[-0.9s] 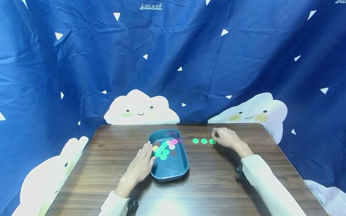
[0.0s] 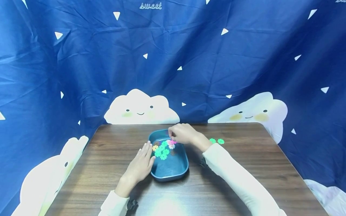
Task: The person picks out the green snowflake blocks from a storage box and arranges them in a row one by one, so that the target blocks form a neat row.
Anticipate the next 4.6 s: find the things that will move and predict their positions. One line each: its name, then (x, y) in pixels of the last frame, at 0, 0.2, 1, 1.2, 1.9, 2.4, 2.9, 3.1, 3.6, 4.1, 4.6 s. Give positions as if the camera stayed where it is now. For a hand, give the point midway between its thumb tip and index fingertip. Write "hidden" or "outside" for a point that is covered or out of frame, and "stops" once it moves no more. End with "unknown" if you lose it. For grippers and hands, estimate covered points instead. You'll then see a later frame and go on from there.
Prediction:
green snowflake block: (159, 150) (159, 150) (159, 150) hidden hidden hidden (156, 149) (158, 146) (167, 141) (184, 136) (203, 133)
right hand: (176, 138) (170, 139) (158, 147) (159, 148) (160, 150) (159, 149) (159, 147) (160, 146) (170, 143) (188, 137) (207, 134)

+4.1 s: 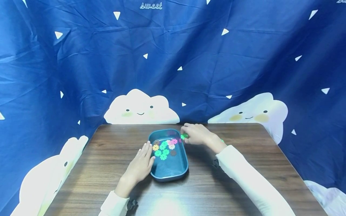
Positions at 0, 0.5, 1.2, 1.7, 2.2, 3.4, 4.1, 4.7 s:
green snowflake block: (184, 137) (203, 134) (226, 139) (229, 142) stops
right hand: (188, 137) (207, 134) (229, 138) (233, 141) (232, 142) (188, 135) (167, 138) (166, 141)

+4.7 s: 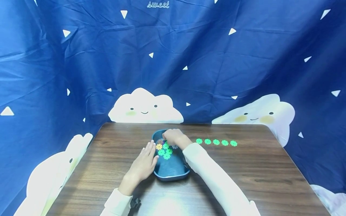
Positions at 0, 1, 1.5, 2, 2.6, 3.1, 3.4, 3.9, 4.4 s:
green snowflake block: (167, 144) (169, 141) (169, 139) (182, 137) (195, 140) (200, 147) (200, 150) stops
right hand: (170, 141) (171, 142) (173, 139) (185, 137) (199, 139) (203, 146) (204, 150) stops

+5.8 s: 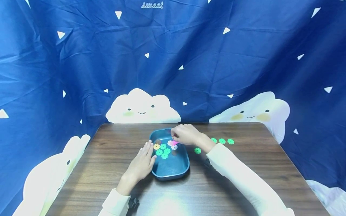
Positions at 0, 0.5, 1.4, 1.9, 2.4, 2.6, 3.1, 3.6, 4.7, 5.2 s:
green snowflake block: (163, 146) (163, 146) hidden hidden hidden hidden hidden hidden (175, 139) (191, 137)
right hand: (178, 138) (166, 142) (165, 145) (165, 146) (165, 143) (167, 145) (166, 145) (166, 144) (178, 140) (194, 137)

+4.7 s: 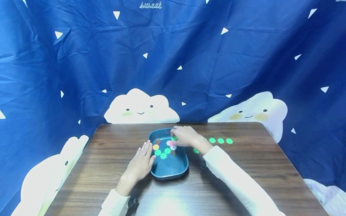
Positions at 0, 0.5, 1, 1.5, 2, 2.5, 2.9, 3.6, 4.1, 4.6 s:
green snowflake block: (174, 139) (189, 136) (202, 140) (206, 147) (206, 150) stops
right hand: (176, 140) (192, 137) (204, 139) (209, 148) (209, 150) (209, 150) (204, 143) (180, 140) (168, 143) (162, 148)

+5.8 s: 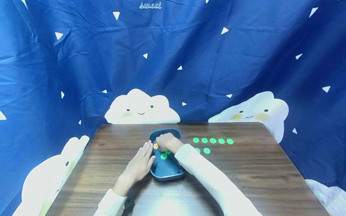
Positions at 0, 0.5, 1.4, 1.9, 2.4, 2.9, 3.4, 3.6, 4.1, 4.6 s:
green snowflake block: hidden hidden hidden (162, 144) (169, 140) (177, 139) (187, 139) (191, 139) (204, 141) (211, 145)
right hand: (164, 146) (163, 146) (163, 146) (165, 145) (172, 141) (180, 140) (190, 139) (195, 139) (207, 142) (215, 146)

